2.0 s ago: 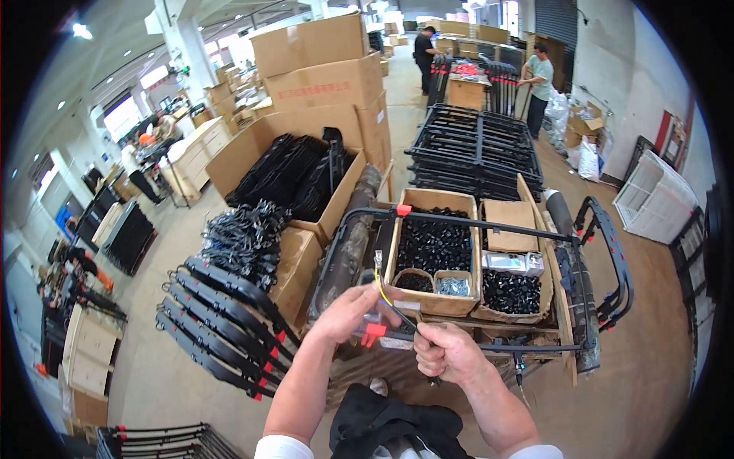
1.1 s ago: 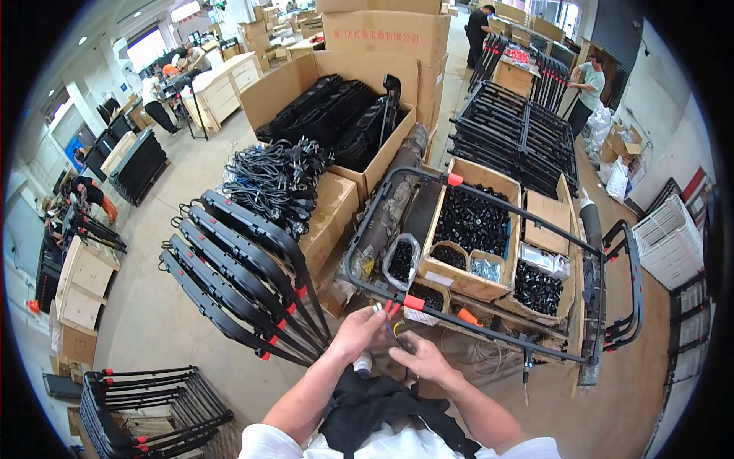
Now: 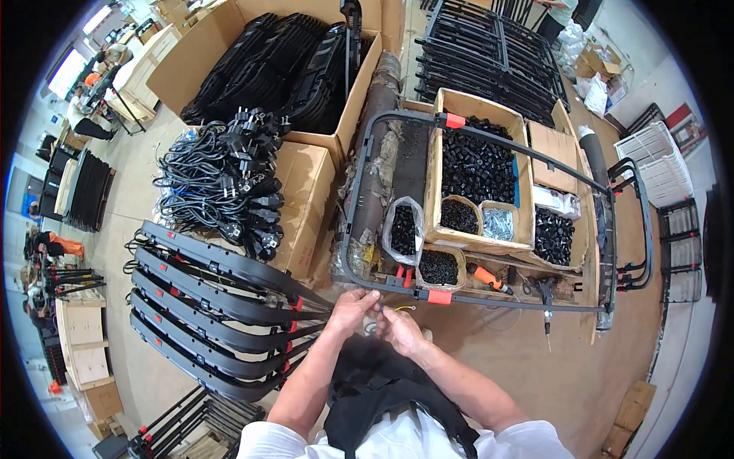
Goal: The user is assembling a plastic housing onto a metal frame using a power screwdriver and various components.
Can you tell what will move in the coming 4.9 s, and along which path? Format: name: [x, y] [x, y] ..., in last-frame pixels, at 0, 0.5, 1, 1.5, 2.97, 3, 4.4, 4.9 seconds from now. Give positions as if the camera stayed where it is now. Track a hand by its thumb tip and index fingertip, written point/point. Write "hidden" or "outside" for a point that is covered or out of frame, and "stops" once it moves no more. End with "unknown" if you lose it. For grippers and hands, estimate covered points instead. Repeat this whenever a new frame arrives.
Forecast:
black power cord with coloured wire ends: [381, 312] [379, 312] [369, 307] [370, 308] [387, 241] [386, 241] [375, 235] [373, 239]
left hand: [377, 293]/[378, 301] [373, 294]/[378, 302] [352, 314]/[343, 309] [368, 335]/[370, 338] [375, 304]/[367, 307] [375, 303]/[367, 306] [377, 292]/[389, 295] [378, 294]/[386, 301]
right hand: [384, 308]/[377, 317] [380, 311]/[374, 319] [377, 305]/[371, 313] [387, 306]/[377, 315] [393, 197]/[388, 207] [394, 198]/[389, 206] [365, 234]/[376, 241] [366, 241]/[373, 238]

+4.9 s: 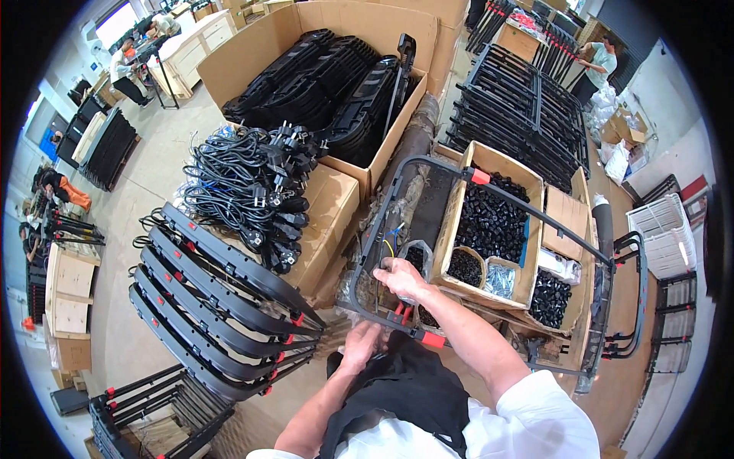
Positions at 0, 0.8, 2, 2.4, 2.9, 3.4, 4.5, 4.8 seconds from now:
black power cord with coloured wire ends: [383, 273] [386, 277] [383, 276] [385, 278] [388, 283] [382, 297] stops
small black cord clip: hidden hidden [439, 315] [410, 359] [375, 328] [372, 333] stops
left hand: [376, 325]/[382, 333] [377, 327]/[383, 333] [379, 324]/[384, 330] [376, 323]/[380, 328] [372, 320]/[374, 323] [371, 332]/[371, 335] [364, 338]/[368, 328] [364, 337]/[369, 331]
right hand: [376, 273]/[382, 272] [408, 282]/[409, 279] [439, 312]/[437, 304] [417, 358]/[414, 352] [380, 322]/[374, 321] [380, 339]/[379, 328] [381, 331]/[377, 324] [377, 334]/[369, 327]

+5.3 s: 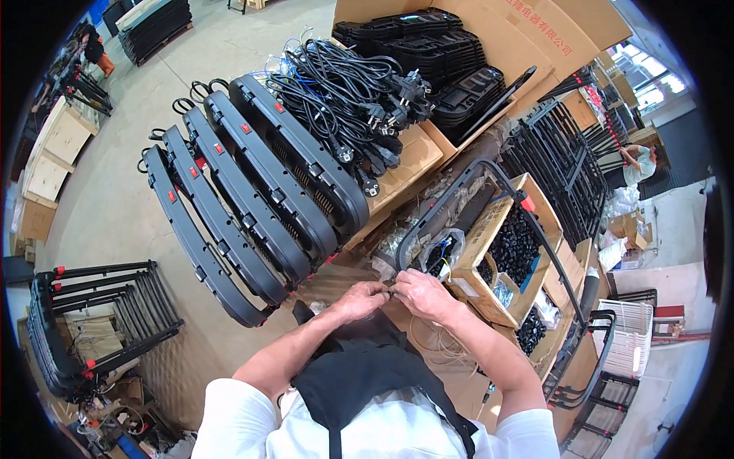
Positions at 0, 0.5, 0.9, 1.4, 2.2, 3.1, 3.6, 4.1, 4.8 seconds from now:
black power cord with coloured wire ends: [420, 262] [430, 271] [413, 260] [423, 268] [423, 264] [441, 261] [444, 255] [448, 256] [460, 268]
red-handled pliers: [411, 290] [411, 290] [393, 284] [389, 333] [403, 323] [398, 318] [396, 309] [400, 316] [423, 311]
small black cord clip: [390, 290] [388, 298] [373, 299] [388, 302] hidden hidden hidden hidden hidden
left hand: [387, 297]/[388, 297] [383, 296]/[380, 299] [392, 302]/[392, 308] [388, 300]/[390, 304] [384, 296]/[379, 295] [420, 266]/[408, 255] [429, 261]/[416, 254] [428, 264]/[416, 258] [428, 270]/[415, 265]
right hand: [400, 297]/[397, 290] [393, 315]/[401, 306] [403, 280]/[411, 288] [377, 339]/[378, 340] [382, 342]/[407, 312] [370, 324]/[407, 303] [362, 309]/[404, 299] [369, 317]/[386, 296] [391, 295]/[391, 302]

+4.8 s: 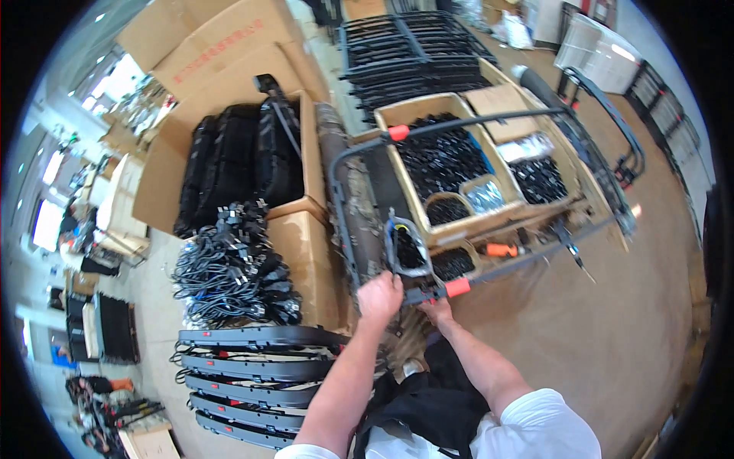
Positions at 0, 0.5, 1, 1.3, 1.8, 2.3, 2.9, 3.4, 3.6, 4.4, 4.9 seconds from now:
black power cord with coloured wire ends: [396, 252] [373, 245] [373, 245] [373, 245] [373, 245] [373, 245] [373, 245] [373, 245] [373, 245] [373, 245] hidden
red-handled pliers: [429, 296] [405, 290] [405, 290] [405, 290] [405, 290] [405, 290] [405, 290] [405, 290] [405, 290] [405, 290] hidden
black vented plastic housing: hidden [251, 155] [212, 147] [240, 177] [350, 236] [345, 237] [342, 231] stops
orange power screwdriver: [500, 250] [500, 250] [500, 250] [500, 250] [500, 250] [500, 250] [483, 251] [494, 238] [499, 255] [567, 259] [545, 226]
left hand: [387, 281]/[378, 288] [263, 198]/[241, 188] [207, 183]/[205, 191] [239, 237]/[237, 234] [350, 293]/[331, 285] [342, 299]/[323, 291] [442, 273]/[438, 263] [443, 280]/[438, 275] [439, 267]/[438, 267] [425, 257]/[432, 254] [411, 292]/[417, 296]
right hand: [408, 306]/[416, 308] [417, 319]/[417, 323] [459, 315]/[453, 311] [387, 251]/[383, 244] [365, 257]/[362, 257] [371, 261]/[374, 261] [472, 257]/[467, 263] [487, 236]/[484, 242] [504, 247]/[497, 252] [553, 265]/[546, 250] [507, 251]/[502, 222]

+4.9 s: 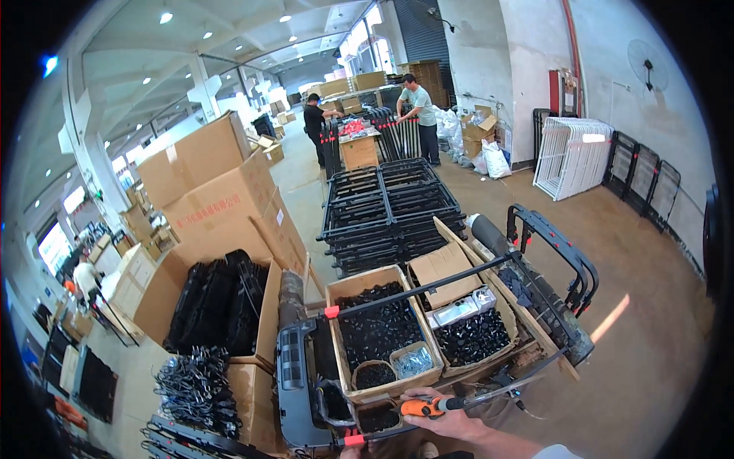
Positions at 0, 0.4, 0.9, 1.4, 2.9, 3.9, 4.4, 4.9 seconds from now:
orange power screwdriver: [424, 407] [409, 412] [412, 394] [386, 386] [263, 358] [260, 370] [264, 368] [306, 384]
left hand: [356, 437]/[363, 440] [334, 444]/[344, 449] [340, 415]/[348, 420] [341, 399]/[351, 407] [286, 401]/[280, 396] [288, 411]/[296, 408] [300, 414]/[312, 409] [314, 417]/[325, 415]
right hand: [403, 421]/[404, 396] [382, 430]/[377, 413] [385, 416]/[380, 399] [373, 409]/[367, 391] [265, 373]/[261, 356] [267, 383]/[262, 373] [268, 381]/[262, 365] [308, 398]/[305, 372]

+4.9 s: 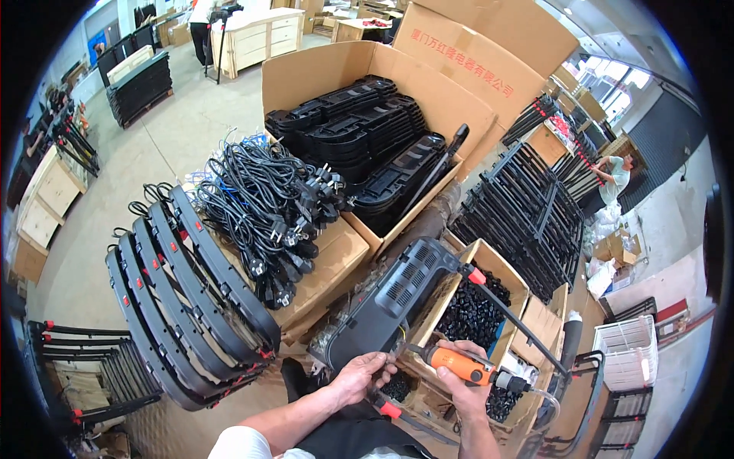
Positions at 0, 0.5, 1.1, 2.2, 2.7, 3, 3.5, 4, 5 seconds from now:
orange power screwdriver: [461, 366] [456, 417] [411, 407] [415, 424] [416, 426] [410, 423] [397, 413] [394, 410] [377, 399]
small black screws: [387, 359] [387, 381] [375, 370] hidden hidden hidden hidden hidden hidden
left hand: [384, 356]/[392, 362] [387, 380]/[393, 377] [372, 364]/[380, 361] [347, 366]/[353, 363] [370, 367]/[369, 367] [367, 369]/[368, 368] [374, 365]/[372, 364] [350, 380]/[357, 386] [348, 376]/[361, 382]
right hand: [438, 371]/[459, 344] [435, 421]/[455, 398] [392, 411]/[415, 387] [393, 425]/[416, 403] [394, 424]/[412, 406] [388, 421]/[406, 402] [379, 411]/[391, 393] [376, 412]/[386, 393] [358, 401]/[370, 380]

